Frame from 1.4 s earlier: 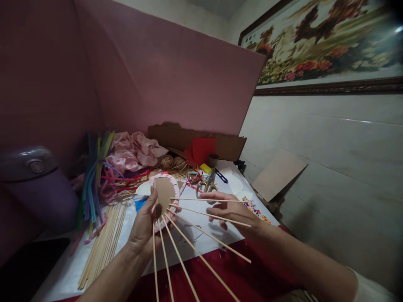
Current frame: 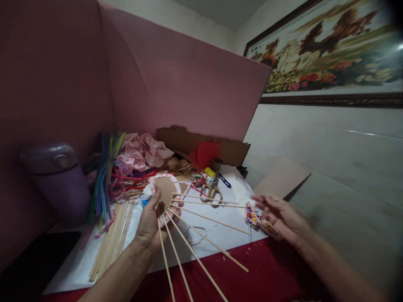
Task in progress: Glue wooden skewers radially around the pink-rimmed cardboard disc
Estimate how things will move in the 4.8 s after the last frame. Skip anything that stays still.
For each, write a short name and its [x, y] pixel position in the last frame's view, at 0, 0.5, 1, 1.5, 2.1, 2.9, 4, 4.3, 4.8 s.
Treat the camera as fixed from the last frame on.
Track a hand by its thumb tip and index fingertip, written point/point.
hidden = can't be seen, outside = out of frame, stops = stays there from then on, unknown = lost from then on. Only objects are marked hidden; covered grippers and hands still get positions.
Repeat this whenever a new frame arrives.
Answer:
pink-rimmed cardboard disc with skewers: [165, 195] [176, 196] [176, 197] [179, 196] stops
wooden skewer: [205, 199] [209, 234] [200, 231] [218, 218] [221, 220] [218, 217] [219, 218] [217, 216] [216, 215]
left hand: [165, 189]/[172, 189] [177, 195]/[183, 198] [178, 196]/[183, 202] [177, 195]/[187, 199] [173, 192]/[184, 193] [178, 194]/[185, 193] [177, 194]/[185, 195] [176, 193]/[185, 194] [176, 192]/[183, 192]
right hand: [267, 196]/[264, 195] [221, 200]/[210, 224] [205, 232]/[207, 239] [219, 218]/[215, 222] [221, 220]/[217, 224] [220, 220]/[218, 223] [219, 219]/[216, 223] [220, 219]/[216, 221] [221, 219]/[215, 220]

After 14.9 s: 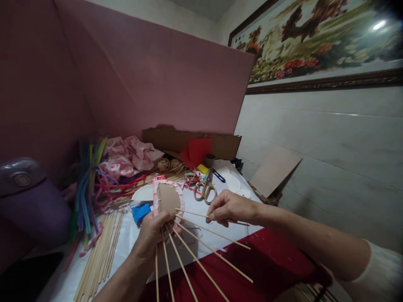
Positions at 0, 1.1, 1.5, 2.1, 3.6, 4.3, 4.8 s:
wooden skewer: [212, 216] [212, 216] [213, 217] [215, 225] [219, 230] stops
left hand: [175, 213]/[178, 211] [175, 212]/[178, 211] [176, 213]/[177, 210] [179, 217]/[183, 212] [175, 208]/[185, 209] [174, 210]/[183, 210] [183, 220]/[186, 214]
right hand: [212, 220]/[207, 222] [210, 219]/[208, 222] [210, 206]/[208, 213] [188, 217]/[192, 216] stops

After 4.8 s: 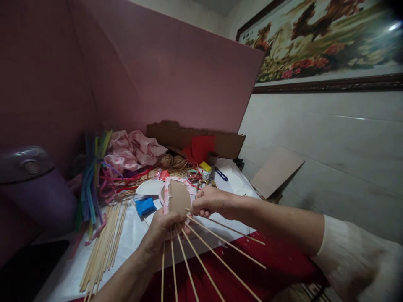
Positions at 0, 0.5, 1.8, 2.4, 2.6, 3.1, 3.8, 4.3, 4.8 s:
wooden skewer: [225, 226] [224, 225] [223, 224] [223, 224] [223, 224] [219, 221] stops
left hand: [188, 214]/[190, 209] [188, 212]/[191, 206] [188, 214]/[191, 208] [186, 214]/[192, 208] [186, 213]/[190, 204] [185, 209]/[186, 204] [186, 210]/[184, 202] [181, 204]/[184, 206] [179, 199]/[190, 196]

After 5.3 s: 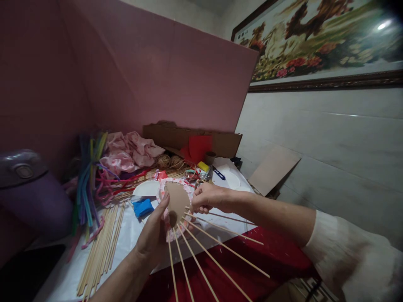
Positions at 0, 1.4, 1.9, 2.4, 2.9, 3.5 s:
pink-rimmed cardboard disc with skewers: [177, 204] [176, 204] [176, 205] [175, 204] [170, 203] [168, 205]
left hand: [173, 199]/[188, 196] [175, 199]/[186, 200] [175, 198]/[186, 201] [174, 198]/[184, 198] [169, 196]/[178, 198] [166, 197]/[178, 200]
right hand: [192, 210]/[196, 210] [192, 212]/[194, 214] [192, 212]/[194, 214] [190, 199]/[193, 206] [204, 189]/[210, 193] [204, 185]/[213, 200]

